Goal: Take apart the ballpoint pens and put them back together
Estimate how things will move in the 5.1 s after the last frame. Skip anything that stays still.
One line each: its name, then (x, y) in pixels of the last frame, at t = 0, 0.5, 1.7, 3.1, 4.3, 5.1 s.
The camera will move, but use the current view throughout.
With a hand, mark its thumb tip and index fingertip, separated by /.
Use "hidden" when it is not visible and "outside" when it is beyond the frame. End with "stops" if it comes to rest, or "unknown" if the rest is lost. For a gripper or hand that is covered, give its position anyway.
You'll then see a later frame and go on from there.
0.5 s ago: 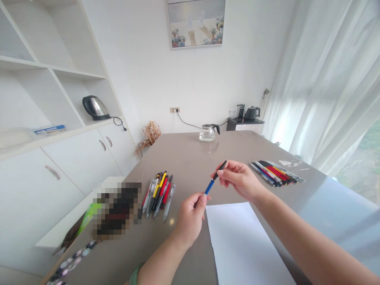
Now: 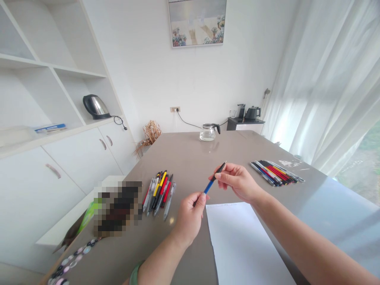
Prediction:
black pen front section: (219, 171) (219, 172) (235, 156) (225, 185) (228, 192) (228, 192)
thin ink refill: hidden hidden (221, 176) (215, 173) (223, 180) (217, 191)
small metal spring: hidden hidden (225, 170) (218, 166) (230, 171) (222, 179)
left hand: (205, 195)/(210, 199) (206, 195)/(209, 198) (208, 196)/(212, 196) (206, 195)/(210, 194) (210, 198)/(214, 197) (214, 202)/(215, 213)
right hand: (218, 176)/(217, 177) (217, 176)/(217, 178) (238, 152)/(234, 156) (225, 186)/(227, 188) (232, 169)/(233, 177) (224, 176)/(224, 183)

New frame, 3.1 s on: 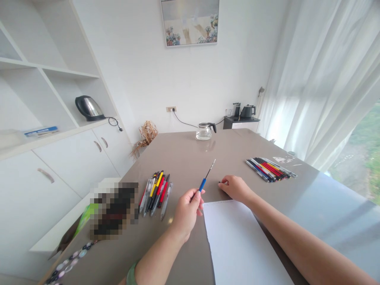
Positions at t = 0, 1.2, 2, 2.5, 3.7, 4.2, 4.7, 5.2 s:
blue pen barrel: (202, 186) (206, 190) hidden hidden hidden (201, 194) (209, 198) (218, 168)
thin ink refill: (209, 171) (217, 178) (211, 188) (209, 182) (241, 162) (238, 181) hidden hidden
small metal spring: (213, 164) (224, 169) (216, 177) (231, 184) stops
left hand: (200, 193)/(205, 192) (205, 196)/(209, 194) (208, 199)/(210, 210) (204, 195)/(208, 203) (204, 196)/(210, 203) (204, 196)/(209, 193) (212, 202)/(215, 202) (191, 187)/(201, 188)
right hand: (220, 184)/(223, 185) (225, 167)/(227, 175) (217, 174)/(218, 181) (231, 186)/(237, 188) (240, 166)/(241, 174) (240, 183)/(245, 186) (220, 183)/(219, 185) (223, 178)/(223, 178)

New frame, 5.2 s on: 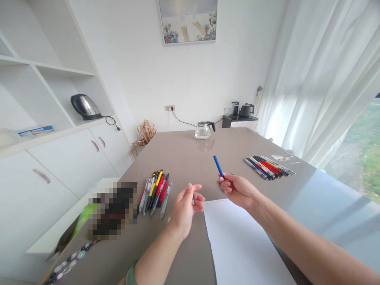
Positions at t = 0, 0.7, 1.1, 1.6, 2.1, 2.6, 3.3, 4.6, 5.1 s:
blue pen barrel: (218, 166) (204, 190) (203, 189) (201, 193) (204, 188) (203, 186) (207, 188) (203, 184) (208, 188)
small white plastic pen part: hidden hidden hidden hidden hidden (216, 185) (208, 193) (206, 190) (208, 186)
right hand: (223, 176)/(224, 176) (214, 184)/(211, 187) (214, 186)/(212, 186) (211, 191)/(208, 192) (215, 184)/(211, 185) (219, 184)/(215, 183) (211, 189)/(210, 192) (209, 188)/(207, 194) (209, 190)/(208, 195)

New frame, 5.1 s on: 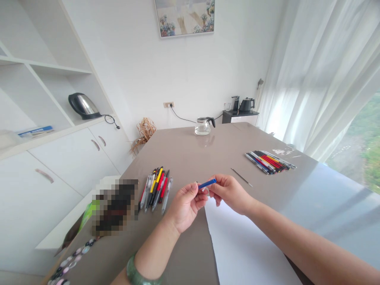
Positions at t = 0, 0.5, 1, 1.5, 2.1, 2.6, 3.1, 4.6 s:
blue pen barrel: (207, 184) (201, 180) (200, 179) (202, 180) (203, 182) (209, 183) (201, 183) (206, 185)
right hand: (209, 185)/(208, 190) (214, 176)/(212, 182) (214, 179)/(210, 179) (214, 178)/(208, 177) (209, 184)/(206, 187) (207, 192)/(204, 190) (216, 178)/(212, 178) (218, 183)/(210, 176)

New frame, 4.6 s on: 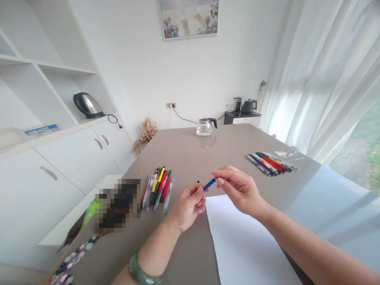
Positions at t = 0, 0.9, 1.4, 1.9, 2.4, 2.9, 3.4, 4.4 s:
left hand: (204, 188)/(205, 193) (202, 188)/(203, 187) (202, 187)/(202, 186) (201, 186)/(202, 187) (200, 187)/(207, 190) (209, 193)/(215, 195) (208, 190)/(213, 191) (207, 191)/(212, 190)
right hand: (220, 183)/(213, 176) (223, 183)/(218, 181) (221, 182)/(218, 180) (218, 181)/(216, 179) (223, 172)/(219, 171) (221, 175)/(216, 173) (235, 165)/(234, 167) (244, 176)/(245, 177)

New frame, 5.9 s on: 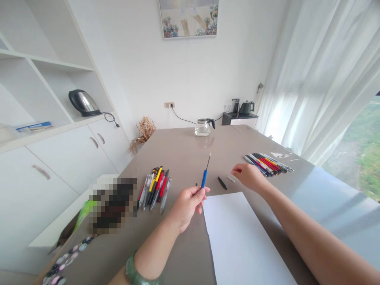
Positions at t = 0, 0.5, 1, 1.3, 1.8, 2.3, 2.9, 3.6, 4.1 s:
blue pen barrel: (204, 180) (207, 181) (207, 181) (207, 182) (209, 184) (213, 189) (213, 188) (210, 185) (210, 185)
black pen front section: (223, 183) (223, 183) (223, 183) (223, 183) (223, 183) (223, 183) (223, 183) (222, 181) (238, 154)
thin ink refill: (208, 162) (212, 163) (212, 164) (213, 165) (215, 166) (221, 173) (220, 176) (216, 169) (217, 170)
small metal spring: (231, 179) hidden hidden hidden (232, 165) (228, 162) (223, 171) (219, 163) (220, 164)
left hand: (205, 190)/(210, 192) (206, 192)/(212, 194) (206, 193)/(212, 195) (207, 193)/(212, 196) (208, 194)/(213, 197) (212, 199)/(215, 201) (211, 198)/(215, 201) stops
right hand: (233, 172)/(234, 175) (235, 178)/(236, 180) (241, 179)/(240, 180) (244, 181)/(239, 181) (235, 167)/(233, 168) (235, 160)/(231, 160) (227, 169)/(223, 170) (223, 183)/(224, 182) (239, 158)/(238, 156)

